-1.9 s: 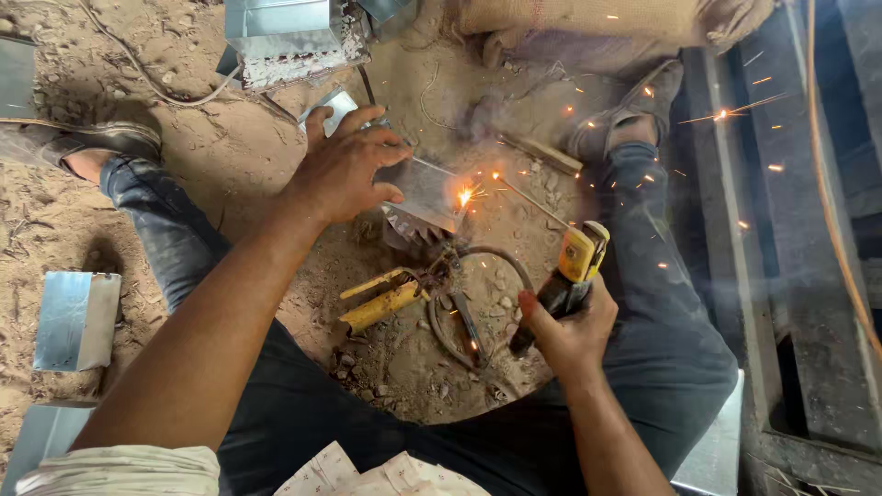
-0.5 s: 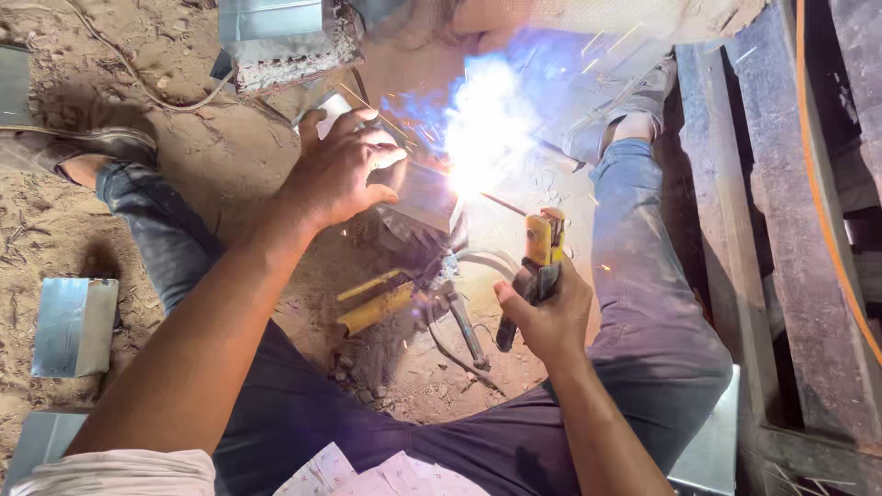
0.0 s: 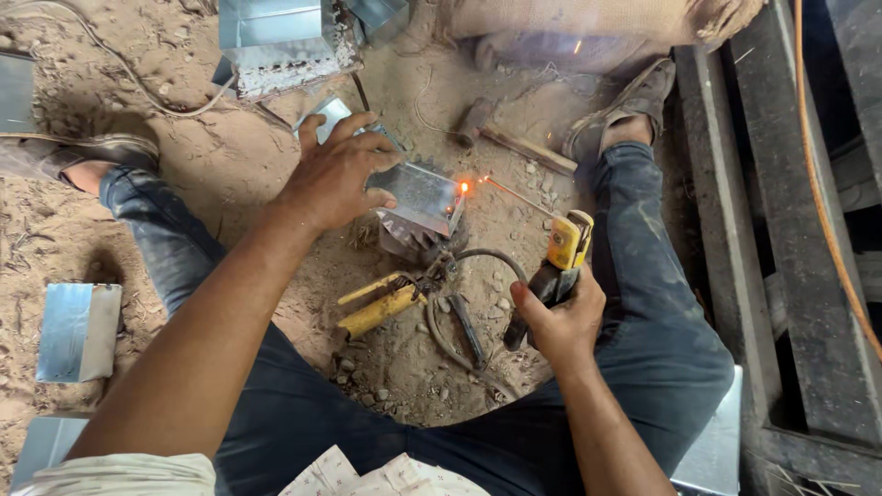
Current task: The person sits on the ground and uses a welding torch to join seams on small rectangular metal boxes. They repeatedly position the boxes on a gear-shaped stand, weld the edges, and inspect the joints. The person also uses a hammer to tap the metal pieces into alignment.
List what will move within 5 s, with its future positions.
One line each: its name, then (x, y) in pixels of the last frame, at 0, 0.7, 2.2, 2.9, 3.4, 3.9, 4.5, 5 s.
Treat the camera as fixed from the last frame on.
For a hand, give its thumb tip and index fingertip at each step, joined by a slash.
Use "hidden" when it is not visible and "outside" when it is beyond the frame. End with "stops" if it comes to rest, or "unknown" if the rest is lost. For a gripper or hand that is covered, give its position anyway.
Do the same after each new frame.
left hand: (390, 209)/(400, 164) (391, 213)/(398, 165) (395, 214)/(399, 169) (401, 183)/(399, 152) (387, 139)/(387, 145) (406, 216)/(404, 205) (406, 184)/(409, 172) (395, 211)/(413, 157)

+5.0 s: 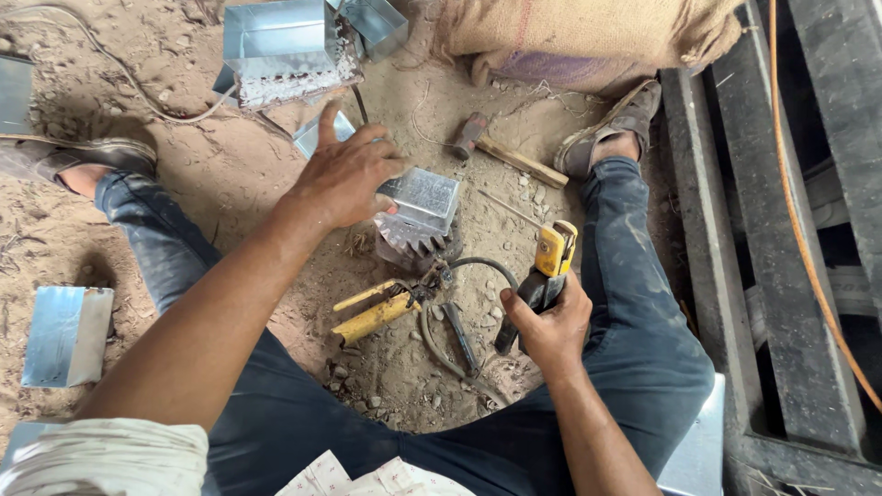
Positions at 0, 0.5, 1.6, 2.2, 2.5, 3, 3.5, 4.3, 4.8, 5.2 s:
yellow and black welding electrode holder: (544, 280) (531, 273) (529, 272) (529, 271) (526, 272) (532, 272) (526, 270) (536, 273) (531, 277) (530, 284)
left hand: (390, 218)/(409, 166) (399, 223)/(411, 170) (402, 224)/(400, 178) (400, 225)/(397, 179) (399, 226)/(396, 181) (397, 225)/(393, 179) (401, 219)/(398, 177) (400, 226)/(395, 172) (403, 332)/(402, 295) (397, 326)/(393, 284)
right hand: (506, 289)/(534, 289) (495, 282)/(519, 276) (494, 285)/(518, 276) (493, 281)/(517, 277) (491, 282)/(515, 277) (494, 282)/(518, 280) (492, 283)/(513, 271) (498, 284)/(525, 288) stops

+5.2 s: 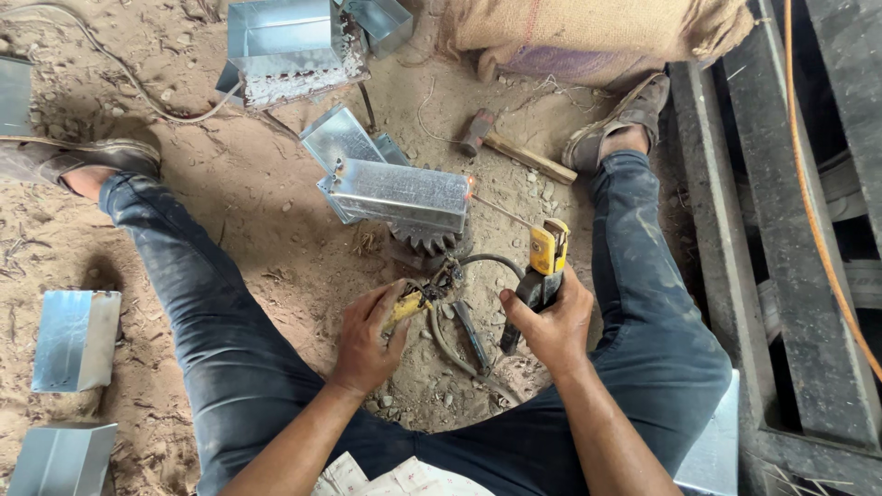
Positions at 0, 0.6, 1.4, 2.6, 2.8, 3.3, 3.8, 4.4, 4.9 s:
yellow and black welding electrode holder: (539, 278) (536, 280) (542, 285) (544, 291) (559, 285) (540, 287) (535, 288) (546, 285) (547, 283)
left hand: (406, 323)/(400, 281) (407, 320)/(400, 284) (404, 324)/(402, 285) (403, 321)/(405, 293) (403, 323)/(408, 301) (400, 323)/(407, 309) stops
right hand: (506, 291)/(528, 286) (505, 298)/(531, 284) (507, 302)/(533, 295) (516, 308)/(533, 268) (520, 301)/(547, 295) (506, 304)/(528, 296) (508, 312)/(525, 277) (509, 299)/(535, 290) (509, 296)/(532, 293)

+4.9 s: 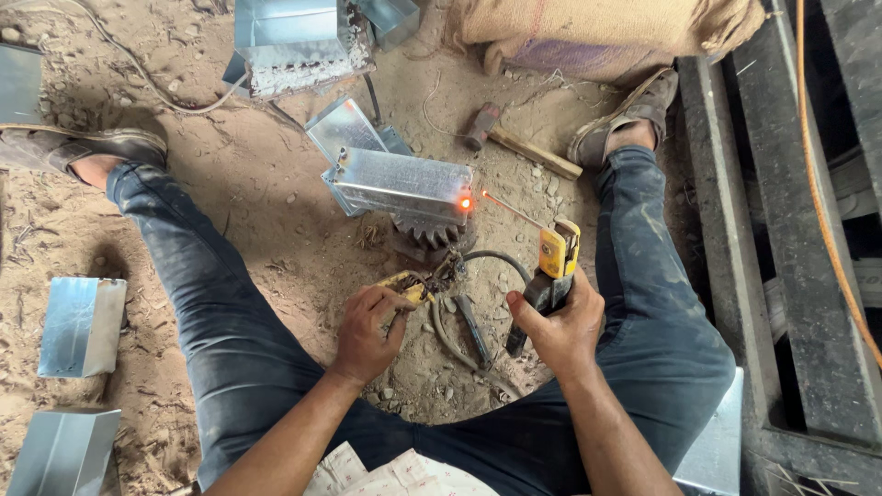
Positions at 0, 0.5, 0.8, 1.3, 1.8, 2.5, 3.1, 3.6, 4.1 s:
yellow and black welding electrode holder: (550, 280) (556, 274) (553, 275) (567, 270) (579, 271) stops
rectangular sheet metal box: (402, 186) (402, 186) (407, 195) (412, 195) (423, 210) (351, 187) (363, 189) (311, 218) (61, 376)
left hand: (402, 317)/(408, 307) (415, 259)/(418, 226) (398, 210)/(414, 146) (392, 221)/(405, 173) (396, 256)/(382, 180) (302, 241)/(338, 212) (319, 242)/(327, 199) (288, 268)/(256, 224) (40, 420)/outside
right hand: (511, 292)/(535, 289) (519, 285)/(545, 280) (517, 283)/(543, 284) (528, 276)/(553, 278) (539, 274)/(566, 278) (539, 274)/(566, 275) (535, 274)/(563, 275) (539, 281)/(567, 287) (548, 280)/(569, 286)

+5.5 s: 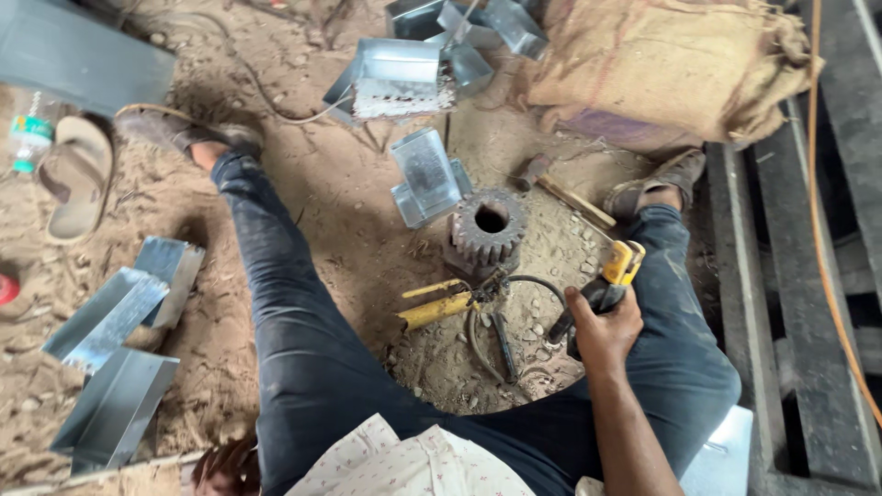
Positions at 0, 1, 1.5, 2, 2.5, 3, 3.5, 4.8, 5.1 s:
yellow and black welding electrode holder: (605, 289) (615, 209) (610, 220) (583, 238) (558, 260) (538, 278) (538, 280) (554, 277) (554, 277)
left hand: (260, 452)/(256, 425) (320, 278)/(318, 258) (335, 272)/(331, 254) stops
right hand: (572, 289)/(595, 292) (580, 226)/(599, 208) (581, 231)/(603, 232) (559, 244)/(582, 247) (535, 280)/(560, 267) (542, 296)/(554, 273) (545, 301)/(556, 282) (550, 256)/(568, 234) (546, 247)/(562, 226)

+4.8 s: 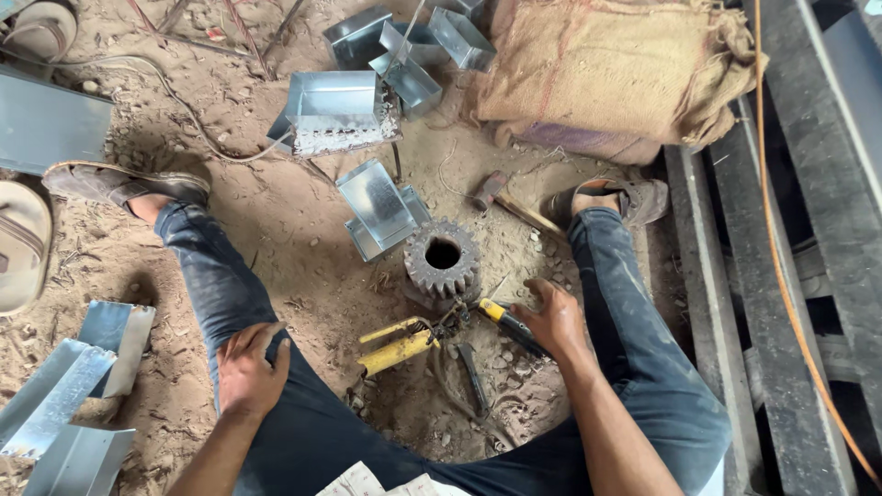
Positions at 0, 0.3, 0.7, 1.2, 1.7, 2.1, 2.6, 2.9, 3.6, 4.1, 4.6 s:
rectangular sheet metal box: (333, 98) (333, 98) (333, 98) (333, 98) (333, 98) (333, 98) (351, 87) (395, 165) (436, 265) (444, 251) (454, 254)
left hand: (285, 343)/(282, 324) (289, 347)/(285, 328) (292, 350)/(287, 332) (294, 350)/(288, 332) (327, 267)/(322, 248) (367, 163)/(359, 117) (333, 126)/(341, 125) (374, 202)/(370, 188) (440, 232)/(443, 230) (454, 233)/(448, 220) (468, 233)/(466, 211)
right hand: (512, 309)/(529, 282) (506, 302)/(521, 277) (508, 301)/(521, 279) (507, 299)/(519, 278) (511, 293)/(522, 274) (506, 289)/(519, 270) (512, 278)/(523, 263) (516, 280)/(528, 264) (529, 263)/(540, 251) (524, 262)/(535, 248) (473, 297)/(510, 228)

